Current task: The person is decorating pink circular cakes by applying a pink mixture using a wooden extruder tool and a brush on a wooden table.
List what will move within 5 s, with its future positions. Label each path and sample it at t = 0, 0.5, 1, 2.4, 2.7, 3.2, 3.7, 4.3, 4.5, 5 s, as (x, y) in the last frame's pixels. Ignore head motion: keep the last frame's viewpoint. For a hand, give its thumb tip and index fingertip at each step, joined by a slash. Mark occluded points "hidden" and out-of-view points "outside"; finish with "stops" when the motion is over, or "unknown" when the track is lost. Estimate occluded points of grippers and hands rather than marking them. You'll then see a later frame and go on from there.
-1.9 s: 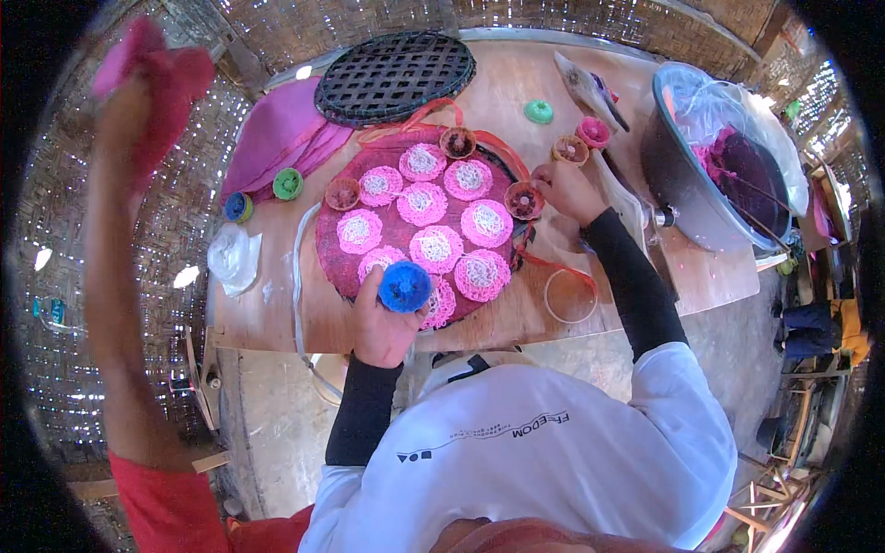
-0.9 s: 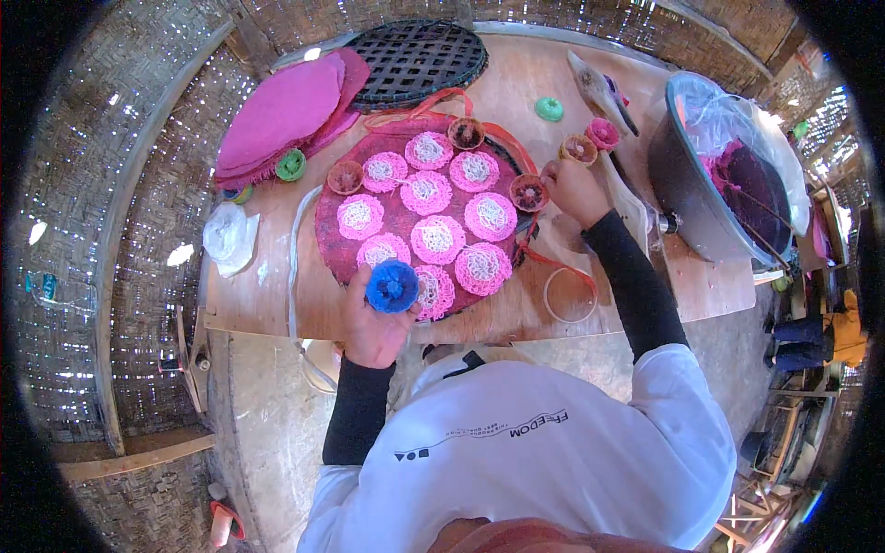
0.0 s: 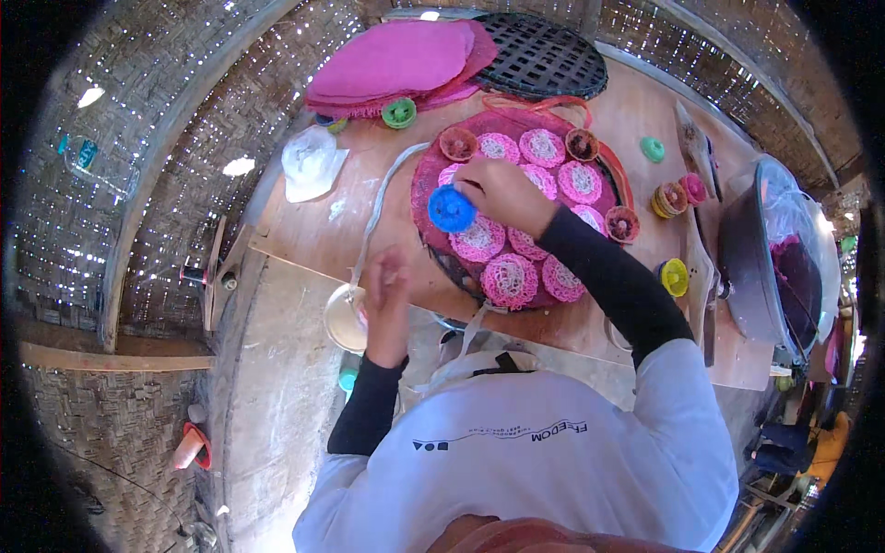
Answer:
blue plastic cup mold: (451, 209) (458, 260) (468, 269) (468, 269) (468, 269) (468, 269) (468, 269) (468, 269) (455, 258) outside
orange-brown plastic cup mold: (621, 224) (621, 224) (621, 224) (621, 224) (621, 224) (621, 224) (621, 224) (621, 224) (635, 229) (774, 106)
round tray of pink cakes: (520, 205) (520, 205) (520, 205) (520, 205) (520, 205) (520, 205) (520, 205) (530, 209) (537, 211) (650, 23)
white rope loop: (373, 221) (373, 221) (373, 221) (373, 221) (373, 221) (373, 221) (373, 221) (395, 174) (407, 174) (462, 56)
wooden extruder plunger: (690, 145) (690, 145) (690, 145) (693, 137) (611, 29) (398, 70) stops
wooden extruder barrel: (708, 159) (708, 159) (708, 159) (702, 148) (625, 51) (406, 56) (419, 63) stops
left hand: (410, 271)/(406, 252) (395, 286)/(381, 274) (419, 241)/(400, 221) (390, 248)/(373, 235) (372, 272)/(357, 260) (409, 264)/(390, 241) (416, 230)/(403, 217) (405, 219)/(402, 223) (409, 209)/(405, 213) (329, 135)/(449, 116)
right hand: (462, 185)/(463, 183) (456, 241)/(460, 237) (602, 263)/(594, 256) (684, 156)/(699, 151) (632, 74)/(642, 49) (426, 66)/(431, 56) (619, 283)/(613, 279) (603, 261)/(599, 247) (608, 271)/(610, 250) (762, 130)/(759, 116)

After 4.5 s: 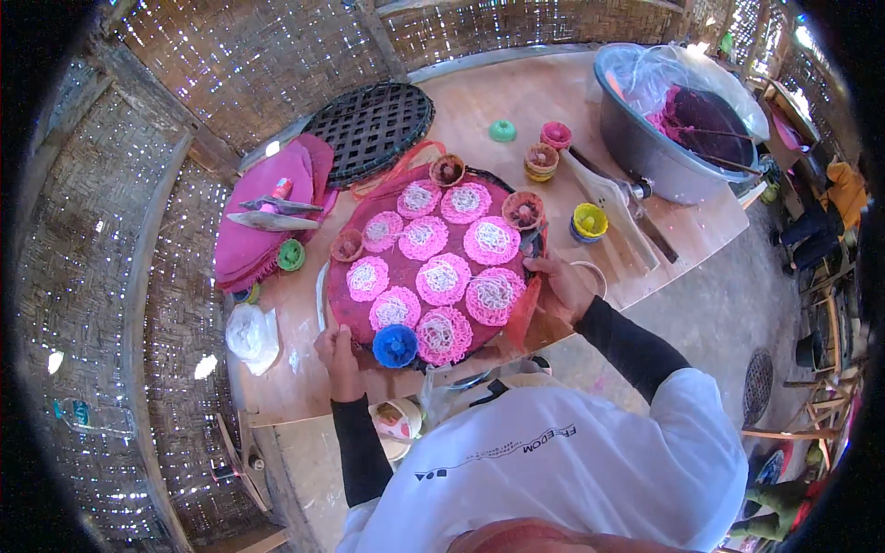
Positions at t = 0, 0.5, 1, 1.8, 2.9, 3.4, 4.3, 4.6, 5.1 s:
blue plastic cup mold: (394, 346) (258, 114) outside (479, 108) stops
orange-brown plastic cup mold: (523, 212) (551, 10) (568, 55) (577, 88) (570, 90) (570, 90) hidden hidden hidden
round tray of pink cakes: (433, 263) (392, 54) outside (515, 93) (512, 91) stops
white rope loop: (321, 304) (254, 238) (354, 1) (411, 126) (422, 170) (458, 171) (426, 154) stops
black woven bamboo tray: (368, 131) (368, 131) (368, 131) (368, 131) (368, 131) (368, 131) (357, 46) (446, 227) (435, 283)
left hand: (344, 328)/(345, 331) (229, 335)/(289, 270) (266, 16)/(284, 1) (392, 125)/(402, 125) (415, 191)/(421, 189) (462, 214)/(467, 213) (284, 269)/(278, 261) (268, 252)/(259, 249) (274, 245)/(264, 240)
right hand: (524, 263)/(515, 245) (542, 48)/(531, 39) outside (564, 100)/(563, 96) (582, 87)/(587, 83) (463, 104)/(469, 103) (394, 28)/(393, 21) (533, 199)/(520, 183) (308, 229)/(298, 193)

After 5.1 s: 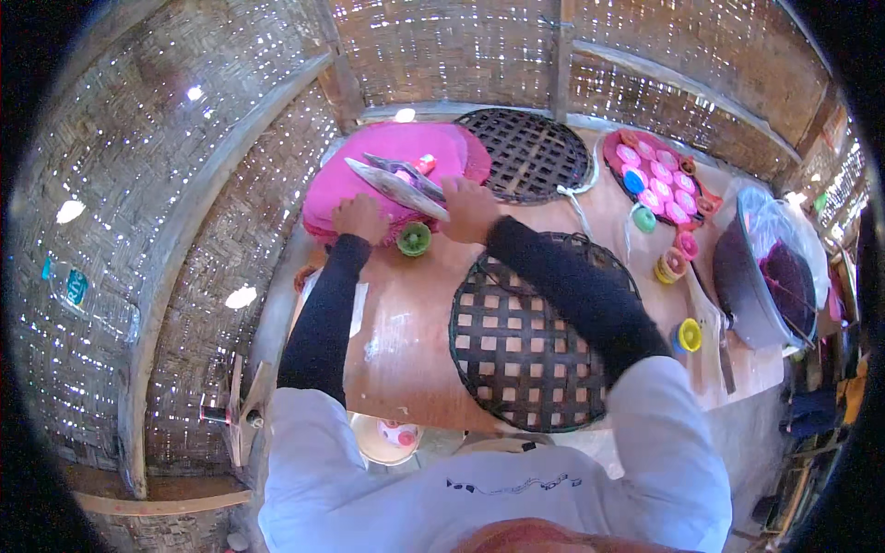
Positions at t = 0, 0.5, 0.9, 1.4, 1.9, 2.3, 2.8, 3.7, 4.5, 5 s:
wooden extruder plunger: (396, 189) (479, 95) (767, 222) (766, 253) (712, 258) (590, 376) (381, 361) (369, 374) (450, 356) (550, 298)
wooden extruder barrel: (411, 174) (563, 180) (737, 215) (736, 243) (683, 251) (569, 323) (386, 401) (372, 413) (442, 390) (534, 338)
round pink mesh mat: (387, 169) (389, 171) (433, 145) (525, 317) (535, 323) (578, 323) (578, 323) (540, 330) (584, 353) (584, 353)
white plastic ring: (660, 385) (660, 385) (660, 385) (660, 385) (660, 385) (660, 385) (655, 378) (556, 398) stops
left hand: (386, 216)/(375, 206) (401, 211)/(392, 207) (456, 137)/(449, 132) (597, 357)/(593, 354) (614, 354)/(610, 337) (573, 382)/(555, 334) (424, 366)/(354, 359) (400, 387)/(355, 376) (477, 379)/(448, 356) (561, 367)/(528, 317)
right hand: (440, 222)/(445, 180) (509, 174)/(516, 145) (724, 326)/(714, 306) (717, 354)/(723, 325) (693, 360)/(704, 318) (661, 446)/(645, 383) (651, 406)/(653, 395) (625, 284)/(629, 279) (562, 408)/(548, 357) (635, 359)/(605, 376)

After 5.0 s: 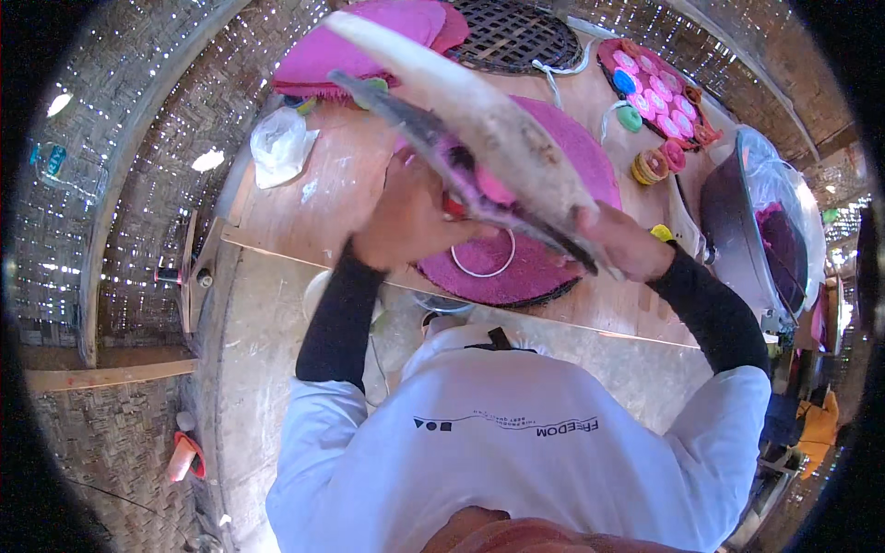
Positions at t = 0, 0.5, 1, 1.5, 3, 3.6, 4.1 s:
wooden extruder plunger: (484, 127) (486, 204) (485, 212) (482, 204) (734, 272) (731, 302) (667, 175)
wooden extruder barrel: (463, 173) (466, 235) (477, 248) (478, 235) (440, 180) (446, 224) (588, 220)
left hand: (490, 210)/(458, 147) (345, 142)/(369, 159) (369, 158)/(375, 183) (364, 150)/(367, 176) (474, 199)/(503, 189) (482, 217)/(505, 200) (594, 235)/(610, 208)
right hand: (580, 216)/(549, 245) (547, 229)/(549, 275) (547, 237)/(581, 277) (535, 238)/(565, 244) (768, 238)/(758, 220) (816, 301)/(821, 301) (743, 212)/(737, 215)

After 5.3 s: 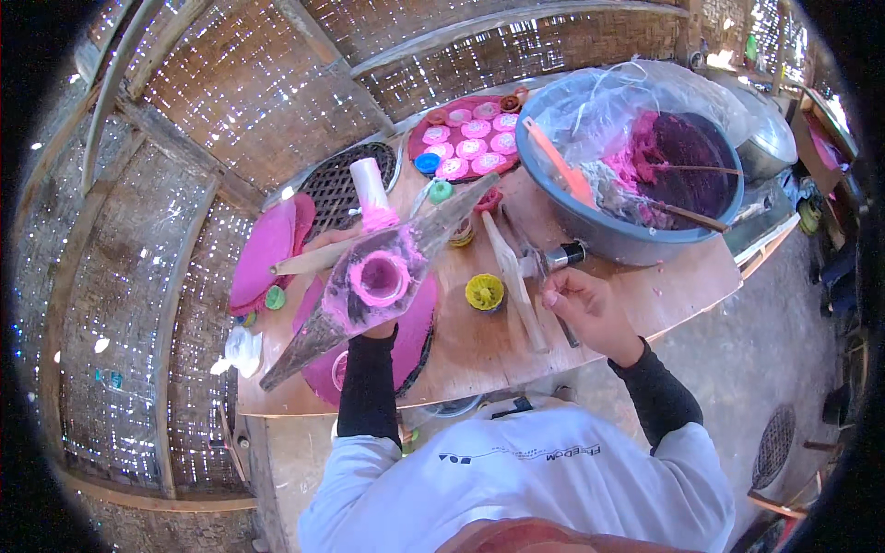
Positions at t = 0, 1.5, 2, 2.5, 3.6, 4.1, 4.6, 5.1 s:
wooden extruder plunger: (371, 228) (357, 279) (357, 296) (361, 307) (381, 253) (386, 251) stops
wooden extruder barrel: (379, 278) (375, 338) (387, 356) (391, 358) (404, 308) (394, 301) stops
thin stick with white wrapped handle: hidden hidden (623, 68) (604, 61) (465, 326) (448, 324) stops
left hand: (383, 244)/(346, 237) (364, 304)/(339, 303) (368, 320)/(339, 322) (373, 326)/(344, 329) (385, 263)/(368, 260) (391, 270)/(357, 256) (389, 273)/(358, 259) (397, 270)/(357, 258)
right hand: (550, 299)/(547, 297) (670, 99)/(670, 99) (631, 81)/(632, 84) (610, 65)/(611, 63) (484, 356)/(471, 338) (448, 339)/(441, 319) (450, 333)/(438, 309) (451, 331)/(435, 310)

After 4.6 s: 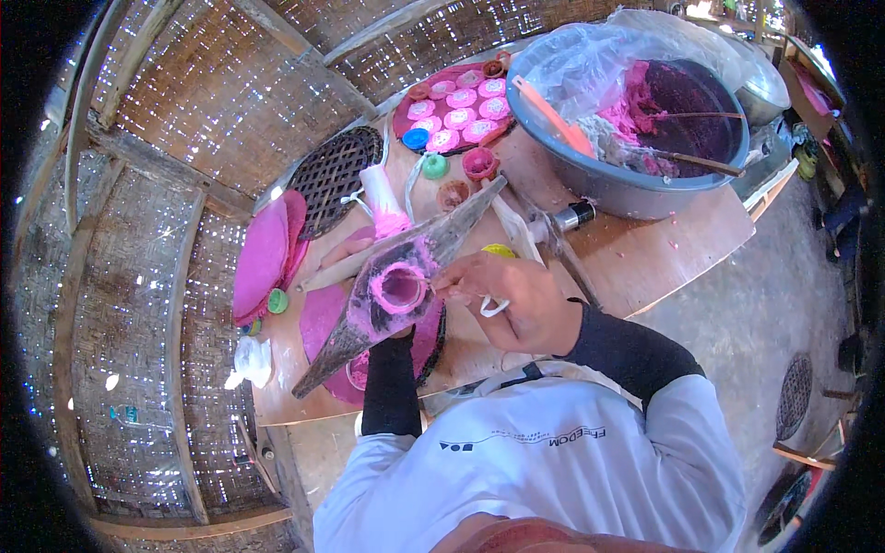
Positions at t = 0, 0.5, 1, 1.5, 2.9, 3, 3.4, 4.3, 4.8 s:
wooden extruder plunger: (387, 235) (392, 233) (387, 233) (392, 230) (386, 232) (387, 229) (365, 234) (351, 234) (326, 246)
wooden extruder barrel: (400, 288) (401, 285) (404, 287) (408, 286) (397, 297) (397, 295) (381, 286) (362, 289) (340, 307)
thin stick with white wrapped handle: (463, 297) (460, 298) (457, 303) (459, 288) (457, 296) (457, 296) (641, 250) (723, 250) (462, 220)
left hand: (392, 255)/(357, 245) (400, 250)/(356, 243) (396, 249)/(359, 247) (397, 249)/(362, 245) (375, 253)/(363, 250) (377, 252)/(354, 248) (363, 260)/(346, 249) (361, 262)/(334, 252) (336, 268)/(301, 263)
right hand: (468, 311)/(453, 286) (469, 309)/(450, 288) (466, 316)/(451, 293) (469, 303)/(452, 276) (461, 309)/(448, 288) (462, 311)/(449, 290) (694, 254)/(710, 248) (742, 271)/(755, 276) (469, 230)/(449, 221)

